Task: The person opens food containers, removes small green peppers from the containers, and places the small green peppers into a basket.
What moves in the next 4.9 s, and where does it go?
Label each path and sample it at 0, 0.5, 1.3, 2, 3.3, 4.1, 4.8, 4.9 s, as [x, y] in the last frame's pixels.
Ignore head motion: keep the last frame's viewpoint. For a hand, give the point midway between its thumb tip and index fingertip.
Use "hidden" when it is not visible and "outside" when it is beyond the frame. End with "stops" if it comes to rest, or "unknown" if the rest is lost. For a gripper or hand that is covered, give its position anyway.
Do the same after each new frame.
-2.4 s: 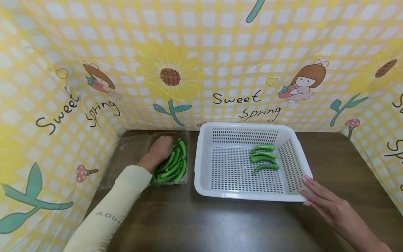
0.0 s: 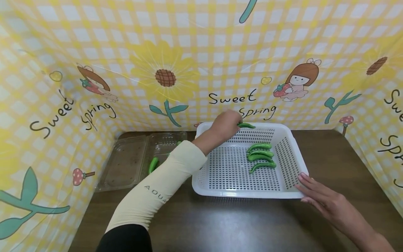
small green pepper: [243, 125] [259, 143] [271, 171] [268, 171] [262, 170] stops
small green pepper: [153, 165] [153, 165] [153, 165] [153, 165] hidden hidden [195, 130] [203, 130]
left hand: [233, 127] [246, 142] [262, 168] [259, 164] [151, 159] [159, 153] [188, 132] [195, 131]

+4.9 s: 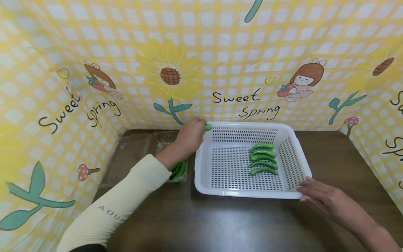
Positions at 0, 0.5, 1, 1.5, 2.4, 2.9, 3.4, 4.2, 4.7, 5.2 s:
small green pepper: [207, 128] [242, 128] [266, 134] [279, 160] [273, 176] [265, 175] stops
small green pepper: [172, 158] [172, 158] [172, 158] [172, 158] [172, 158] [172, 158] [172, 158] [177, 150] [176, 150] [184, 132]
left hand: [198, 129] [232, 131] [253, 138] [268, 161] [267, 171] [207, 132] [164, 150] [164, 157] [163, 155] [173, 138]

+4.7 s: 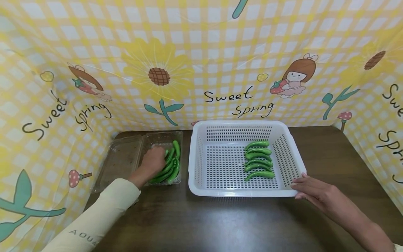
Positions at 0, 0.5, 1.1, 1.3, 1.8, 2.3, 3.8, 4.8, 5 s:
small green pepper: [166, 153] [174, 135] [202, 123] [213, 123] [236, 124] hidden [229, 146] stops
left hand: [156, 157] [165, 140] [191, 128] [201, 127] [224, 128] [233, 143] [174, 131] [165, 157] [163, 156]

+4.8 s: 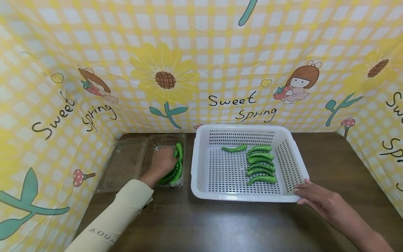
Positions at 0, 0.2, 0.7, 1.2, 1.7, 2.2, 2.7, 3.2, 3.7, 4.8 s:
small green pepper: [175, 153] [175, 152] [173, 145] [186, 132] [205, 128] [227, 127] [248, 136] [236, 145] [226, 154] [235, 156]
left hand: [168, 158] [166, 158] [165, 146] [180, 133] [196, 128] [216, 131] [234, 141] [238, 152] [236, 156] [159, 166]

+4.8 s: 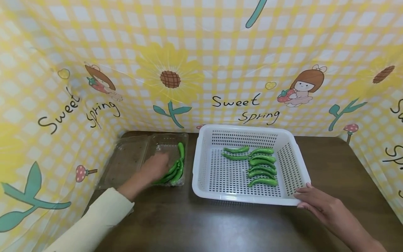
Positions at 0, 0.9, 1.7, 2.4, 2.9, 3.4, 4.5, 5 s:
small green pepper: hidden [173, 157] [205, 136] [231, 133] [251, 133] [248, 154] hidden [234, 162]
left hand: [161, 164] [163, 163] [195, 138] [217, 138] [236, 141] [234, 154] [234, 157] [191, 134]

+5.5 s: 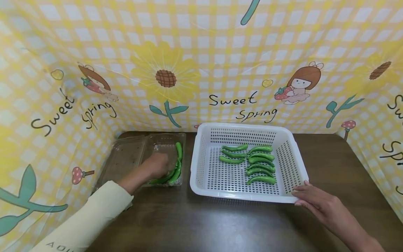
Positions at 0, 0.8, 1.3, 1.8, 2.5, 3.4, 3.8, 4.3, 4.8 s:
small green pepper: [164, 180] [171, 169] [177, 153] [190, 142] [217, 135] [251, 146] [246, 153] [239, 161] [233, 169]
left hand: [160, 171] [158, 171] [167, 157] [182, 144] [206, 136] [235, 146] [236, 158] [235, 164] [218, 142]

